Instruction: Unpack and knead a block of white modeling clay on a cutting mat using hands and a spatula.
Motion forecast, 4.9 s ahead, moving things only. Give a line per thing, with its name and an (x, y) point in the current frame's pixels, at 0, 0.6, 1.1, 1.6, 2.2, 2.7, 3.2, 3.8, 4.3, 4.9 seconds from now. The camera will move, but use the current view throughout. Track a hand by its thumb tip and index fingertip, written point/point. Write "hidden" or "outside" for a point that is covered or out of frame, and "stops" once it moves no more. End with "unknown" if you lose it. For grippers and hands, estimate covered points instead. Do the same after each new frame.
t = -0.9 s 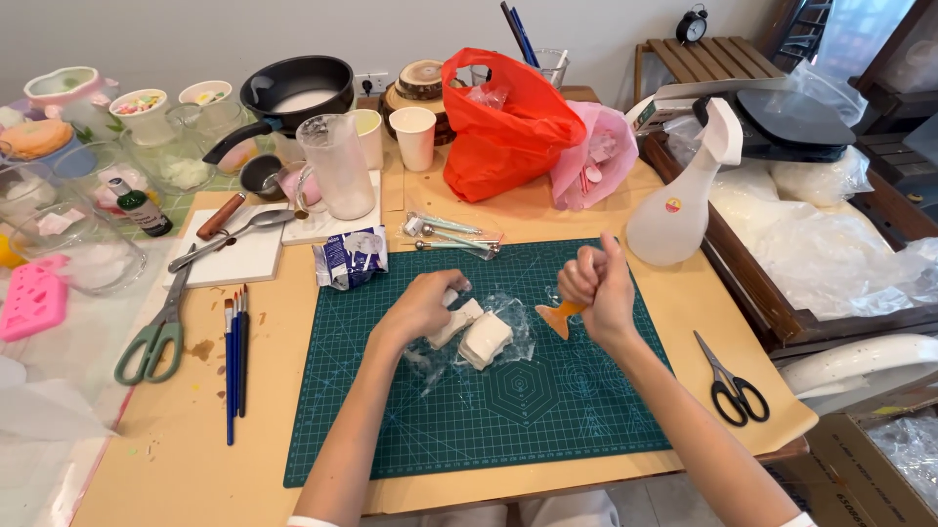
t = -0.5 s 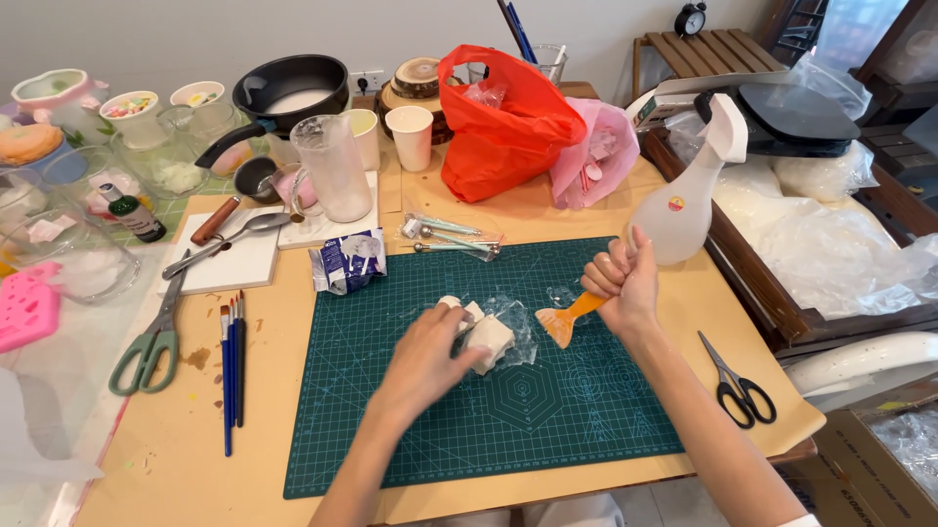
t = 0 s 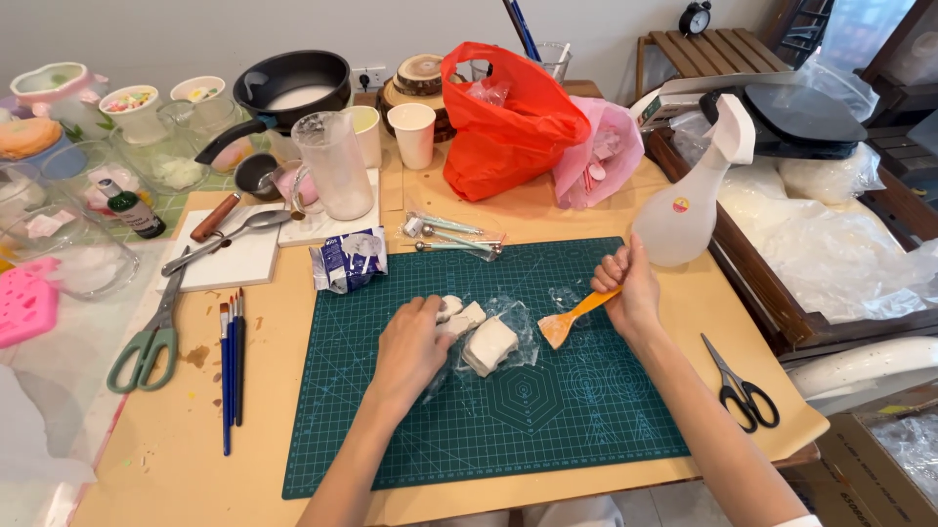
cut slab of white clay: (462, 321) (468, 305) (503, 283) (503, 277) (504, 281) (510, 282) (504, 279) (504, 286) (520, 290) (538, 293)
left hand: (450, 337)/(441, 309) (453, 303)/(456, 284) (497, 275)/(494, 260) (497, 277)/(494, 247) (510, 301)/(498, 262) (502, 284)/(506, 272) (495, 279)/(495, 262) (501, 296)/(501, 278) (519, 298)/(517, 278) (506, 284)/(492, 246)
right hand: (636, 234)/(628, 270) (510, 298)/(514, 248) (480, 304)/(497, 268) (509, 280)/(494, 264) (533, 267)/(495, 273) (519, 279)/(496, 277) (530, 269)/(501, 254) (527, 272)/(492, 264) (557, 256)/(496, 261) (541, 257)/(535, 277)

